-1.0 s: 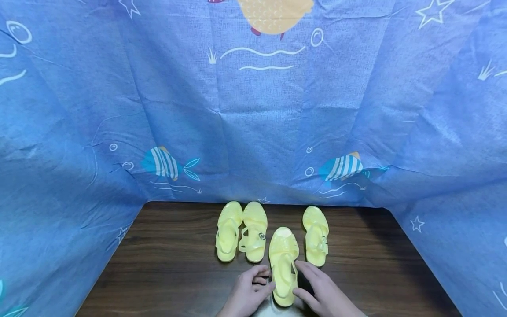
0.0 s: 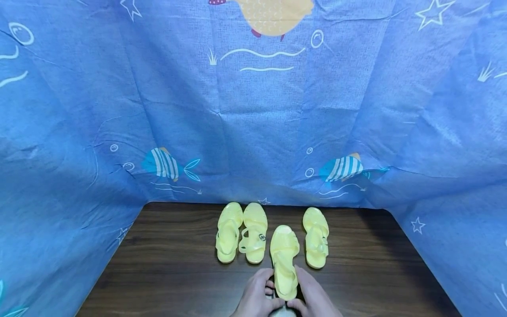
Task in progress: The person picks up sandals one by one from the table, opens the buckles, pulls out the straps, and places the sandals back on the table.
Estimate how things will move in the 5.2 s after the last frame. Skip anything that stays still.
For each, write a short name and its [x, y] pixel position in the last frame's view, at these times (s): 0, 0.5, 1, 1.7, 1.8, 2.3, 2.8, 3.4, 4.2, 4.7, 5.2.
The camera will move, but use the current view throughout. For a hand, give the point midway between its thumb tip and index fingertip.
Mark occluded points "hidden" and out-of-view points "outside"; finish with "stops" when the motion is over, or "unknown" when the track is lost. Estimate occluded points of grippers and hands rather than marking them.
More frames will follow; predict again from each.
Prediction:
yellow sandal: [284, 261] [283, 248] [282, 239] [281, 234] stops
yellow sandal: [316, 238] [316, 238] [316, 238] [316, 238] [316, 238] [316, 238] [316, 238] [316, 238] [316, 238] [316, 240] [316, 253]
left hand: [283, 292] [285, 278] [285, 263] [282, 258] [281, 259] [283, 264] [286, 264] [298, 284] [312, 268] [316, 271] [321, 293]

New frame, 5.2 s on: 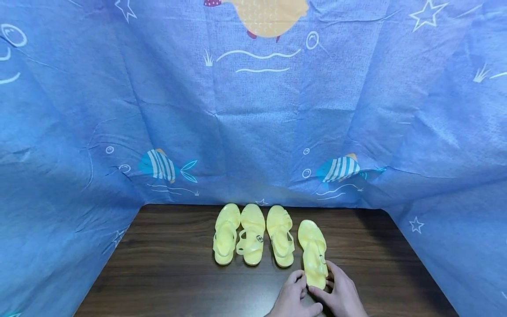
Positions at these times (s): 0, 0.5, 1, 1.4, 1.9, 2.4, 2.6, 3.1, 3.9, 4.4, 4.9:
yellow sandal: [314, 254] [314, 265] [314, 269] stops
right hand: [317, 276] [319, 292] [322, 296] [332, 284] [331, 291] [329, 290] stops

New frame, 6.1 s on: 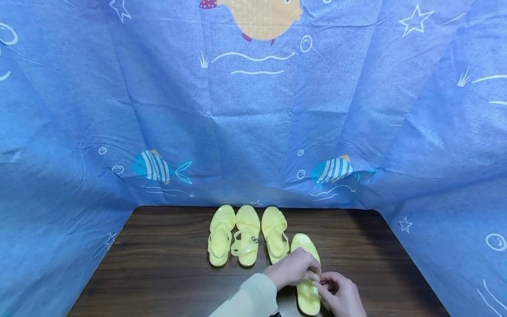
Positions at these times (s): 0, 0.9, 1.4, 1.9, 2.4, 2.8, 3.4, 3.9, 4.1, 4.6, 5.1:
left hand: [321, 283] [322, 283] [317, 279] [313, 280] [315, 278] [317, 275] [317, 280] [309, 273] [313, 277] [311, 271] [317, 275]

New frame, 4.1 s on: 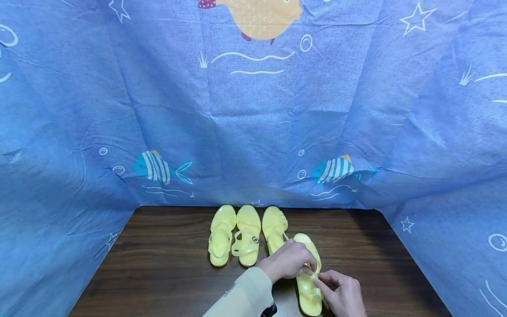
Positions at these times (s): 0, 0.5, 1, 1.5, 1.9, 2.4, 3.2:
yellow sandal: [307, 275] [308, 274] [308, 274] [308, 273] [308, 273] [311, 266] [307, 241]
left hand: [313, 277] [312, 271] [317, 275] [302, 289] [308, 300] [313, 295] [304, 261]
right hand: [316, 283] [317, 283] [320, 282] [320, 282] [319, 295] [317, 290] [314, 262]

